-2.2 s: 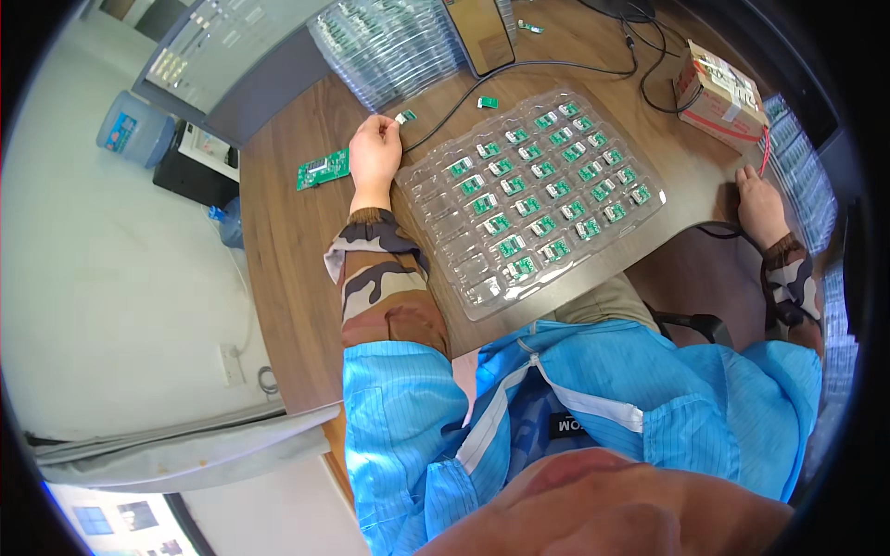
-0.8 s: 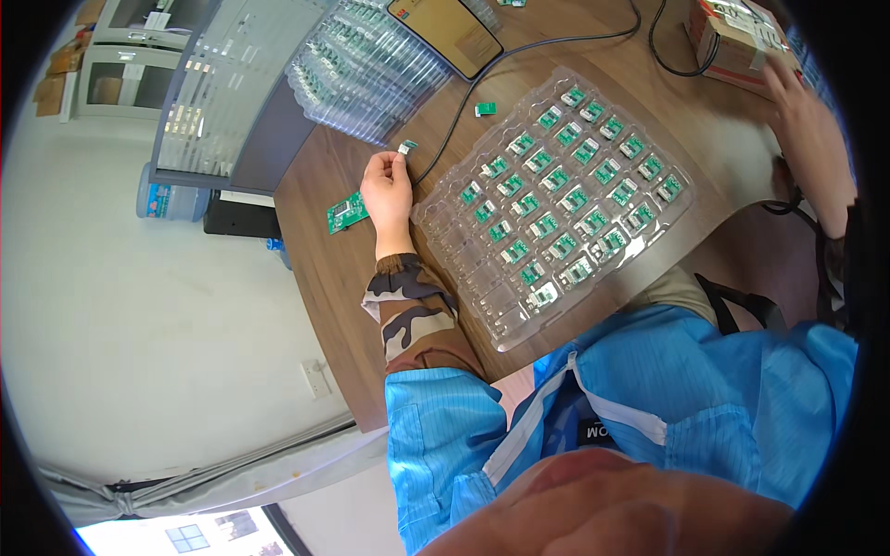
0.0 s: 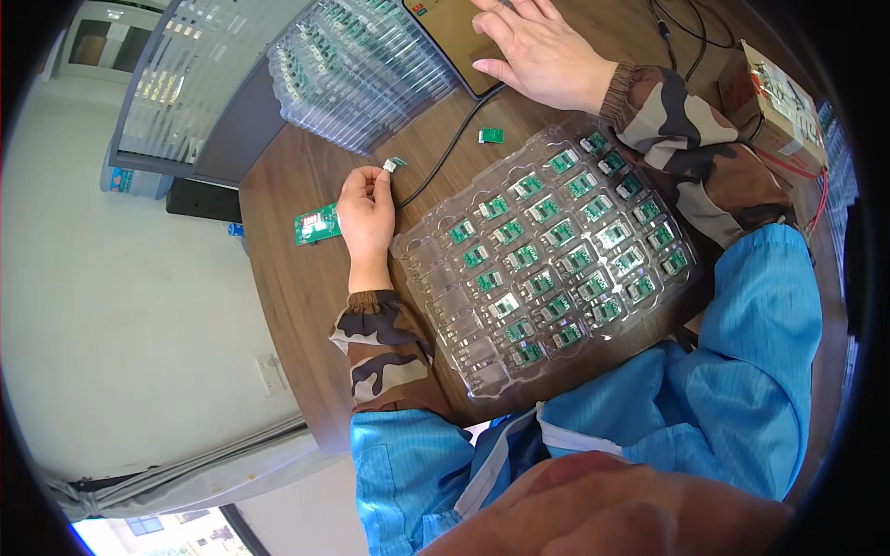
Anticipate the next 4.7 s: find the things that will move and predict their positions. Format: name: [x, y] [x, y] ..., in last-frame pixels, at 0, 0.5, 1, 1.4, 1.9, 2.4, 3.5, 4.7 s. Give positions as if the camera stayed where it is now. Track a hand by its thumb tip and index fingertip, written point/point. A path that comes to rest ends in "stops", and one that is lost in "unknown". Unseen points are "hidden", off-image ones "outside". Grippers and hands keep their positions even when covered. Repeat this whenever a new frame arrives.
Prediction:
small green circuit module: [491, 135] [508, 127] [515, 128] [515, 128] [512, 126] [588, 131] hidden hidden
small green circuit module: [398, 163] [413, 149] [421, 145] [418, 146] [418, 146] [405, 148] [387, 149] [406, 145]
white cable connector: [389, 167] [406, 155] [412, 151] [410, 152] [409, 150] [399, 154] [382, 156] [398, 151]
left hand: [394, 164]/[391, 166] [402, 159]/[399, 162] [404, 157]/[402, 162] [403, 157]/[399, 161] [405, 155]/[402, 159] [392, 159]/[390, 163] [376, 159]/[374, 165] [396, 156]/[391, 158]
right hand: [506, 53]/[506, 13] [512, 129]/[515, 116] [519, 58]/[523, 13] [508, 53]/[505, 22] [514, 137]/[513, 122] [588, 150]/[578, 132] unknown

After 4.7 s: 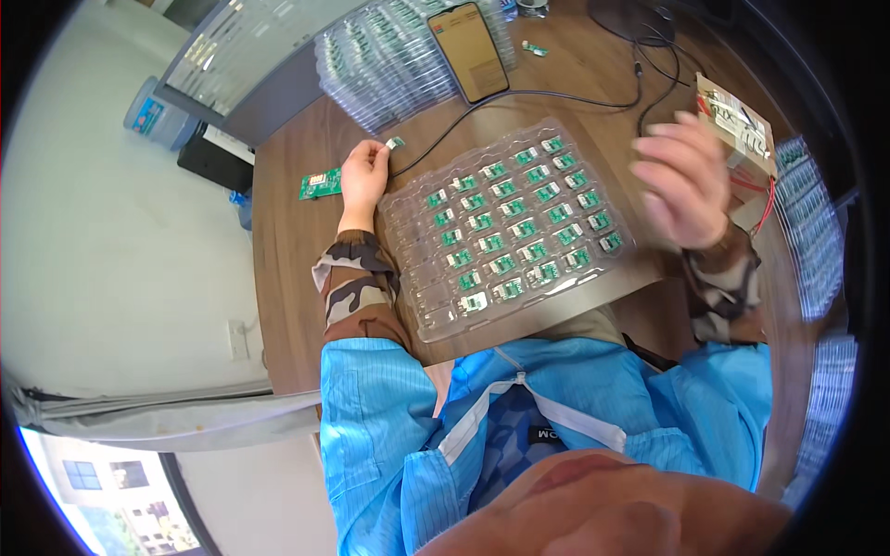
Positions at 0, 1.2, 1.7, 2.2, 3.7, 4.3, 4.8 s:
right hand: [659, 173]/[653, 151] [586, 128]/[582, 120] [586, 127]/[580, 121] unknown

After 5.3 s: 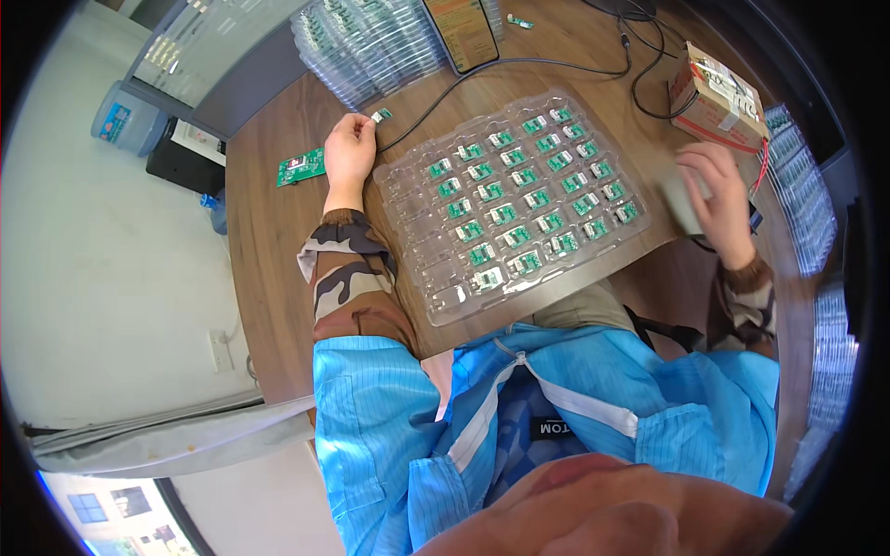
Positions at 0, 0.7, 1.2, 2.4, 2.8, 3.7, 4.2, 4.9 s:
small green circuit module: [384, 114] [385, 113] [384, 112] [384, 112] [390, 108] [432, 105] [458, 105] [458, 105]
small green circuit module: [439, 168] [439, 168] [439, 168] [439, 168] [439, 168] [439, 168] [441, 167] [378, 100]
right hand: [693, 173]/[690, 160] [739, 207]/[736, 193] [739, 206]/[737, 191] [728, 169]/[721, 148] [398, 101]/[402, 91] [453, 133]/[448, 125] [453, 156]/[449, 152] [388, 93]/[391, 97]

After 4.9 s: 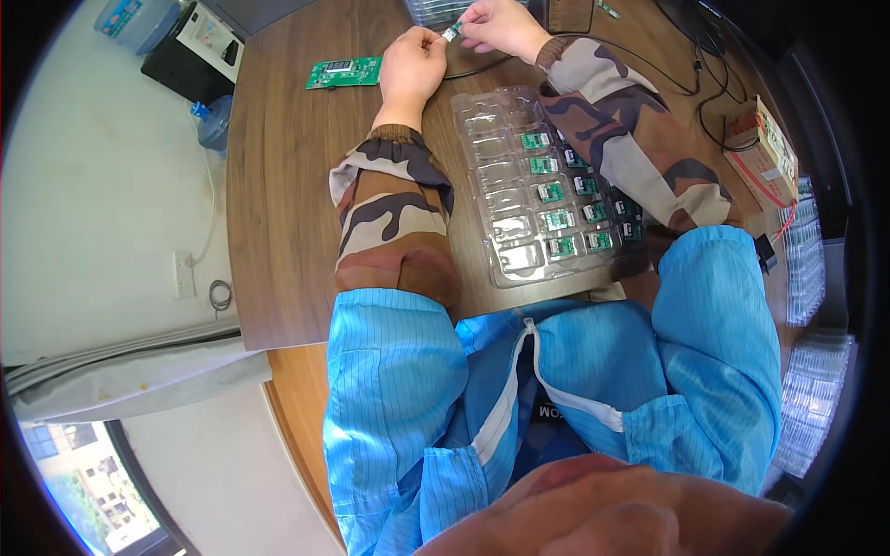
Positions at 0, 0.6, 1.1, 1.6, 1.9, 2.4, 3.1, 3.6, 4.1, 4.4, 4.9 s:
small green circuit module: [456, 28] [453, 32] [457, 24] [456, 27] [451, 26] [448, 33] [442, 35] [441, 39] [436, 45] [430, 50] [442, 44]
white cable connector: [448, 39] [447, 37] [449, 31] [447, 31] [443, 30] [439, 36] [432, 38] [431, 43] [426, 48] [421, 54] [432, 48]
right hand: [464, 26]/[464, 30] [460, 29]/[463, 29] [469, 23]/[470, 19] [761, 227]/[762, 211] [758, 250]/[760, 234] [757, 250]/[757, 235] [755, 252]/[754, 236] [751, 260]/[750, 239] [643, 47]/[651, 18] [579, 9]/outside [539, 64]/[541, 56]

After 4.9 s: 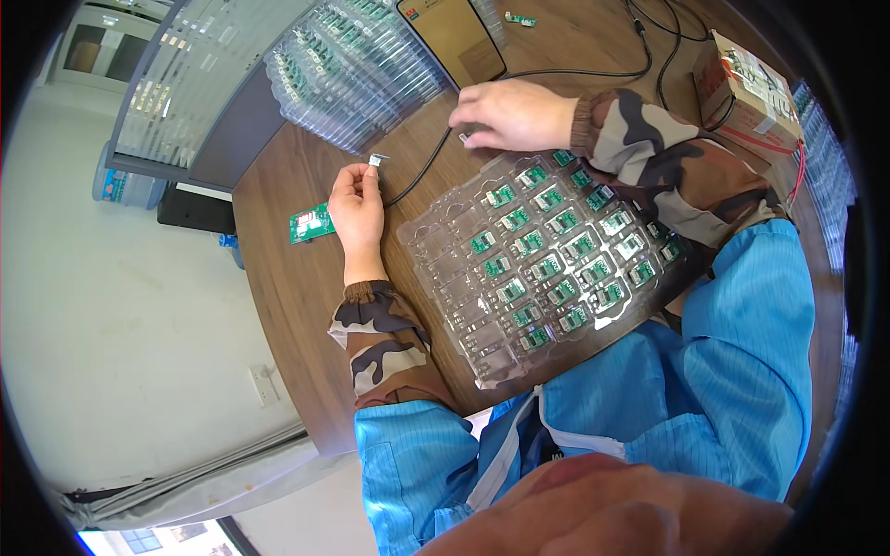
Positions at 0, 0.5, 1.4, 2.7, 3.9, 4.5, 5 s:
small green circuit module: [378, 157] [365, 163] [355, 168] [361, 170] [381, 150] stops
white cable connector: [374, 163] [359, 167] [352, 172] [356, 177] [376, 155] stops
left hand: [369, 171]/[367, 174] [358, 172]/[357, 174] [350, 177]/[348, 181] [365, 167]/[361, 170] [374, 164]/[371, 165] stops
right hand: [467, 141]/[467, 127] [469, 147]/[467, 140] [791, 110]/[789, 103] [843, 261]/[835, 226] [586, 110]/[561, 97] [576, 109]/[559, 94] [577, 99]/[561, 90]

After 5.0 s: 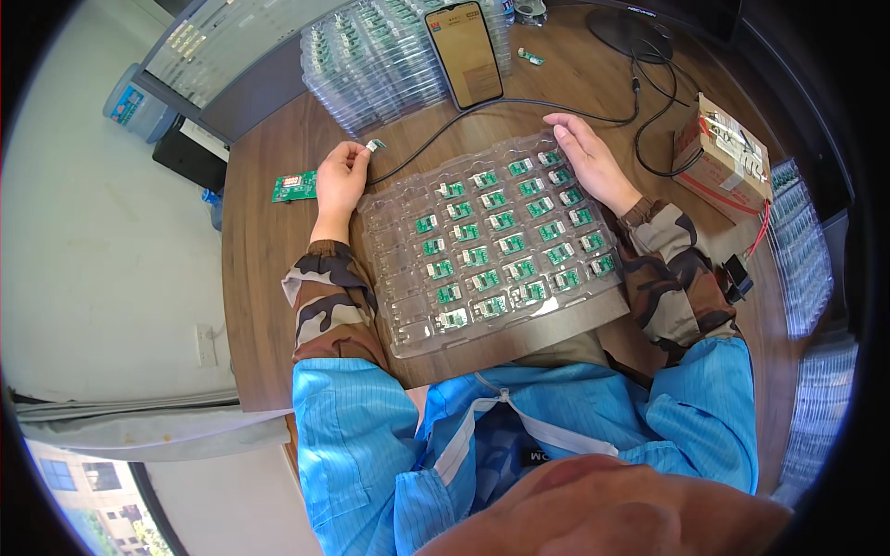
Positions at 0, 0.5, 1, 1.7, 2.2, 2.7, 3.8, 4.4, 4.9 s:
right hand: [560, 130]/[549, 122] [560, 131]/[550, 122] [561, 133]/[551, 123] [560, 133]/[550, 124] [561, 133]/[550, 124] [619, 147]/[605, 136] [736, 268]/[732, 251] stops

